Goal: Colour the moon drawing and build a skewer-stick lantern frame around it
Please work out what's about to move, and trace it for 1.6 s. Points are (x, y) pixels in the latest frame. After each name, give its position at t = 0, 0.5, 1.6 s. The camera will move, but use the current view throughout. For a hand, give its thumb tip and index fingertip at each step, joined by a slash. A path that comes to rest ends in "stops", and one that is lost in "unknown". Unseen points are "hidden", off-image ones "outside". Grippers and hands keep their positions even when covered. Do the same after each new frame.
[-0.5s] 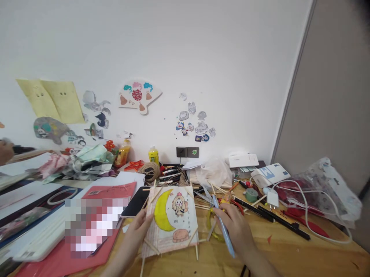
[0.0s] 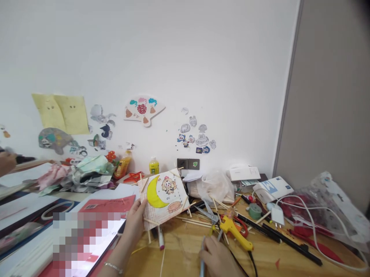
moon drawing on skewer-stick frame: (164, 198) (159, 202) (154, 232)
light blue pen: (203, 258) (203, 252) (200, 246)
left hand: (150, 199)/(149, 196) (142, 199)/(146, 194) (141, 209)/(148, 209)
right hand: (204, 252)/(205, 260) (203, 257)/(203, 258) (191, 167)/(189, 172)

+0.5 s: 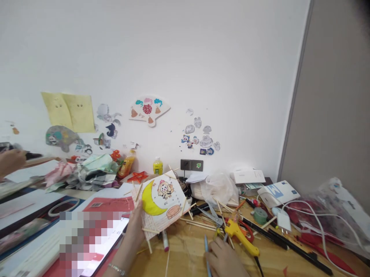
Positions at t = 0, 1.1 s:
moon drawing on skewer-stick frame: (162, 202) (159, 233)
left hand: (146, 199)/(150, 195) (147, 210)/(153, 210)
right hand: (207, 261)/(207, 262) (196, 169)/(194, 174)

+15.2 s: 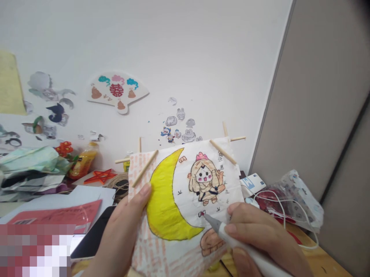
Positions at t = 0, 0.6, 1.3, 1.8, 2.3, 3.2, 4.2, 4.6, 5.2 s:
right hand: (236, 241)/(228, 233) (232, 241)/(226, 233) (235, 244)/(229, 232) (233, 241)/(227, 232) (234, 240)/(227, 230) (237, 241)/(230, 233) (238, 247)/(230, 234) (243, 250)/(233, 235) (241, 255)/(230, 241)

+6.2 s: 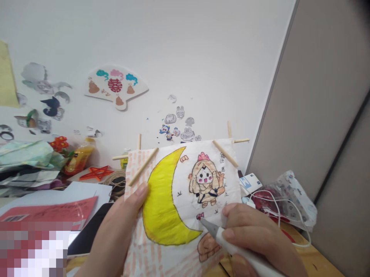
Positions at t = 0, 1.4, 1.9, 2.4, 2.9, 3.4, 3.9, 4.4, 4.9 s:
moon drawing on skewer-stick frame: (182, 211) hidden (173, 185) (169, 179) (175, 183) (167, 185) (177, 200) (186, 221) (194, 234)
white marker with magenta end: (242, 250) (244, 250) (244, 192) (222, 185) (230, 188) (229, 194) (269, 215) (242, 248) (238, 255)
right hand: (232, 252)/(224, 237) (234, 252)/(225, 237) (228, 175)/(226, 166) (205, 176)/(200, 175) (211, 174)/(206, 172) (209, 178)/(205, 175) (247, 193)/(238, 179) (234, 262)/(220, 234) (232, 262)/(213, 241)

